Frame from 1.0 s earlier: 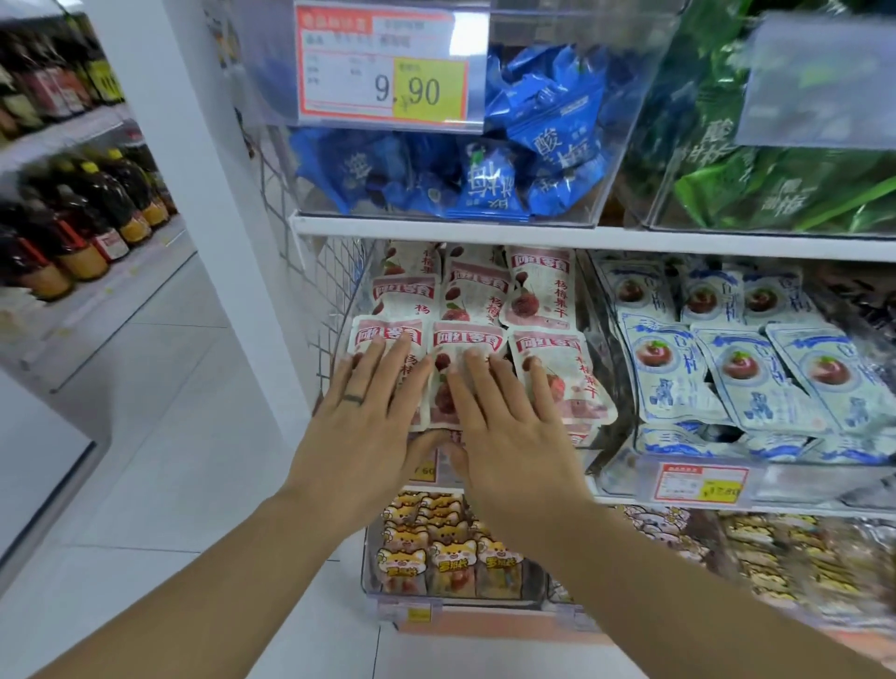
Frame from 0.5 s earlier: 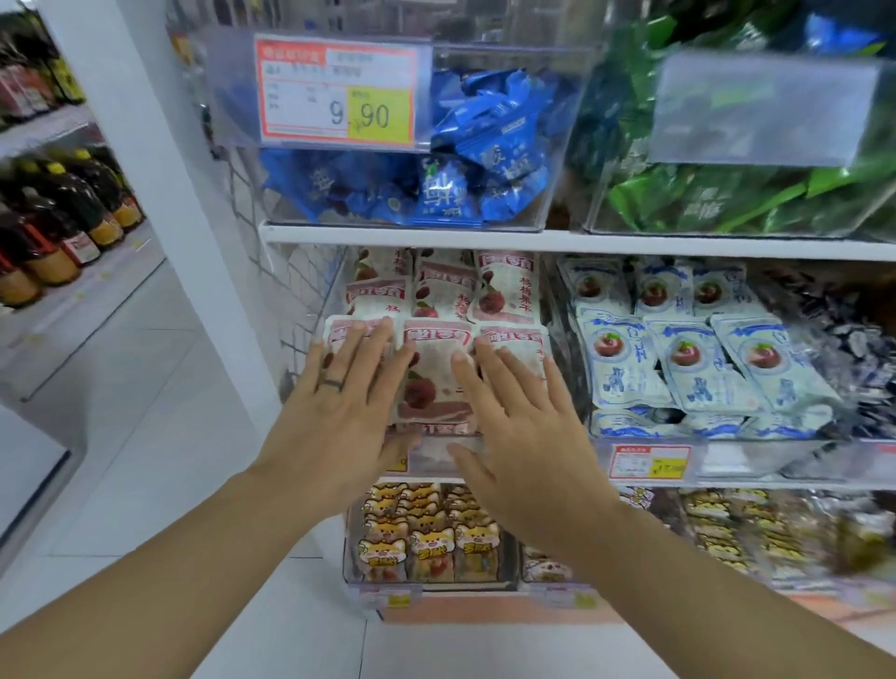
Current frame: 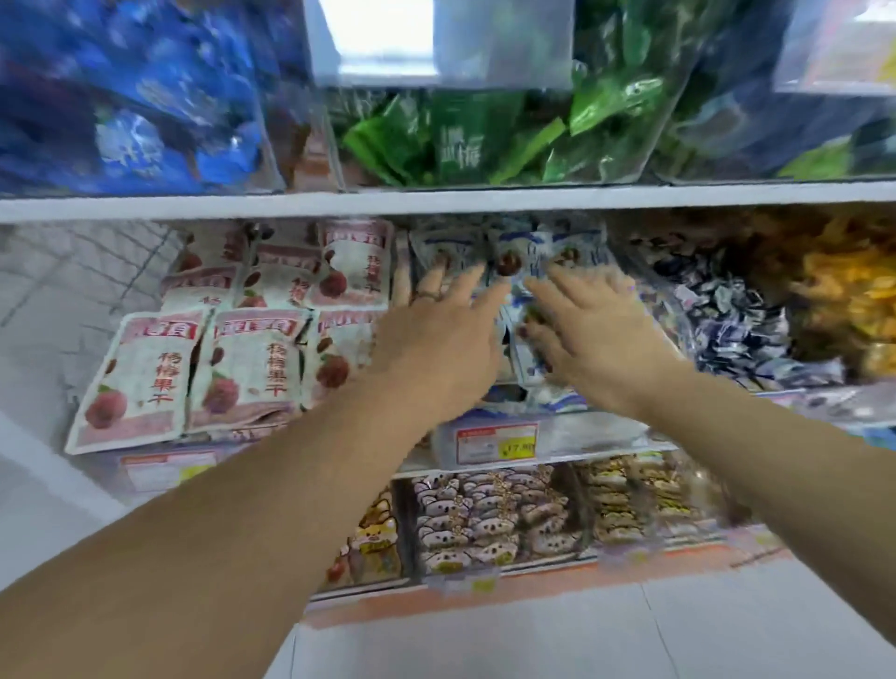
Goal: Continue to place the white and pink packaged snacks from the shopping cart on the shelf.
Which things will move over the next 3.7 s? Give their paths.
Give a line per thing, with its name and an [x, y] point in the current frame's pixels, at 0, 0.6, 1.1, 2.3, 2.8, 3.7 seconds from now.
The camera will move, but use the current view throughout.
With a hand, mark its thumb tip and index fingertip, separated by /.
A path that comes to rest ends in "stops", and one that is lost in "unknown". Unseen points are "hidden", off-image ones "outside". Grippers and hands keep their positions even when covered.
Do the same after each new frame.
left hand: [498, 325]/[506, 269] [527, 338]/[500, 280] [543, 292]/[536, 247] [478, 296]/[467, 252] [502, 313]/[490, 269] [563, 408]/[571, 336]
right hand: [528, 332]/[533, 301] [539, 310]/[541, 256] [561, 274]/[555, 244] [489, 332]/[494, 280] [539, 315]/[525, 272] [601, 381]/[612, 327]

